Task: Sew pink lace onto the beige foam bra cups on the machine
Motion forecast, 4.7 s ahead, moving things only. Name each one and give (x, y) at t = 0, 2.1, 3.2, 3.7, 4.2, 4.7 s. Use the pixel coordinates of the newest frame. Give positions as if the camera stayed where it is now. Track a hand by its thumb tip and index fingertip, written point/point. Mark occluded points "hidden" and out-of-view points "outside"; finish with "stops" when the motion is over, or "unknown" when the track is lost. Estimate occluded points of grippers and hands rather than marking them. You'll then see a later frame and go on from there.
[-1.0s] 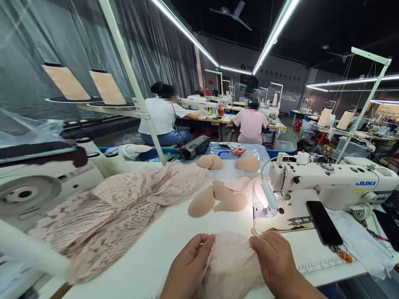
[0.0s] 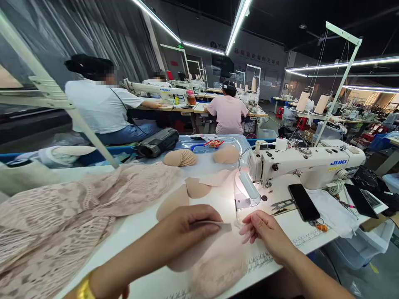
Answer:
pink lace piece: (218, 267) (212, 216) (217, 217) (228, 209) stops
beige foam bra cup: (195, 245) (217, 217) (235, 214) (242, 212) stops
left hand: (218, 221)/(216, 227) (203, 240)/(205, 242) (245, 215)/(247, 216) (246, 213)/(244, 216) (244, 207)/(248, 209) (243, 204)/(249, 206)
right hand: (253, 212)/(244, 225) (239, 223)/(237, 230) (261, 211)/(255, 216) (263, 212)/(260, 216) stops

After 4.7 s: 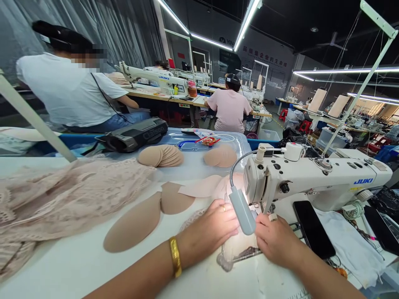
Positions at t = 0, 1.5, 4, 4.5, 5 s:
pink lace piece: (218, 231) outside (259, 278) (265, 270) (262, 268)
beige foam bra cup: (236, 238) outside (248, 265) (253, 259) (252, 258)
left hand: (236, 226)/(244, 229) outside/(209, 263) (234, 270)/(248, 260) (239, 267)/(244, 272) (236, 268)/(236, 276)
right hand: (262, 235)/(258, 240) outside/(250, 244) (262, 237)/(254, 249) unknown

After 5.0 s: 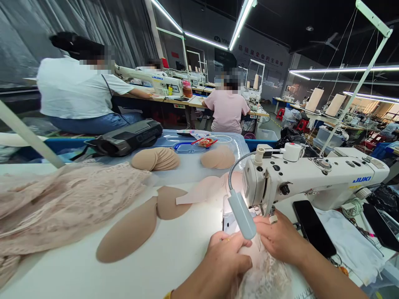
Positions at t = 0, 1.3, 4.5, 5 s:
pink lace piece: (263, 270) (246, 260) (242, 242) (242, 241)
beige foam bra cup: (252, 260) (243, 243) (235, 231) (235, 231)
left hand: (237, 271)/(237, 279) (240, 246)/(247, 249) (228, 237)/(234, 242) unknown

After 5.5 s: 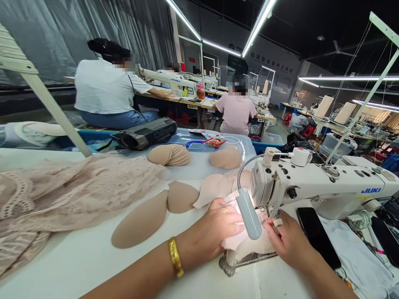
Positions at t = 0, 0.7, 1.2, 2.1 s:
pink lace piece: (244, 239) (240, 232) (237, 224) (235, 213)
beige foam bra cup: (238, 228) (238, 225) (235, 216) (234, 206)
pale pink foam bra cup: (213, 189) (213, 189) (213, 189) (223, 186)
left hand: (231, 236)/(241, 238) (240, 260)/(236, 261) (241, 247)/(237, 252) (223, 203)/(221, 211)
right hand: (271, 225)/(265, 228) (264, 249)/(261, 260) (264, 240)/(262, 249) (263, 233)/(262, 240)

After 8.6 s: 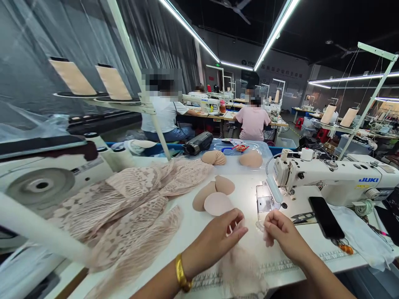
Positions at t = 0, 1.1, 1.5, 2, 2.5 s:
pink lace piece: (243, 267) (242, 255) (247, 262) (225, 200) (234, 216)
beige foam bra cup: (202, 196) (224, 226) (240, 247) (245, 216) (257, 214)
right hand: (263, 221)/(268, 228) (262, 216)/(263, 223) (257, 233)/(260, 233) (266, 219)/(257, 223) (273, 219)/(266, 222)

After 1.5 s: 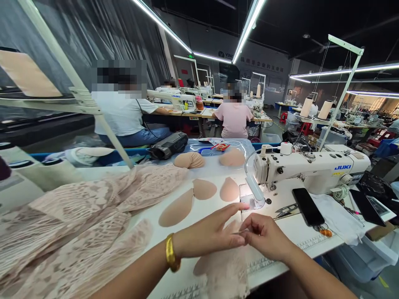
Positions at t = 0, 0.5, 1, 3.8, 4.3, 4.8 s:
pink lace piece: (229, 267) (202, 206) (216, 221) (215, 235) (227, 260) (228, 251)
beige foam bra cup: (215, 257) (222, 222) (239, 215) (224, 231) (227, 273) (235, 259)
left hand: (243, 240)/(246, 221) (209, 232)/(210, 237) (237, 220)/(236, 231) (194, 244)/(190, 227) (218, 236)/(221, 229) (223, 240)/(228, 228)
right hand: (238, 236)/(242, 235) (248, 220)/(239, 225) (257, 217)/(250, 222) (237, 232)/(244, 216) unknown

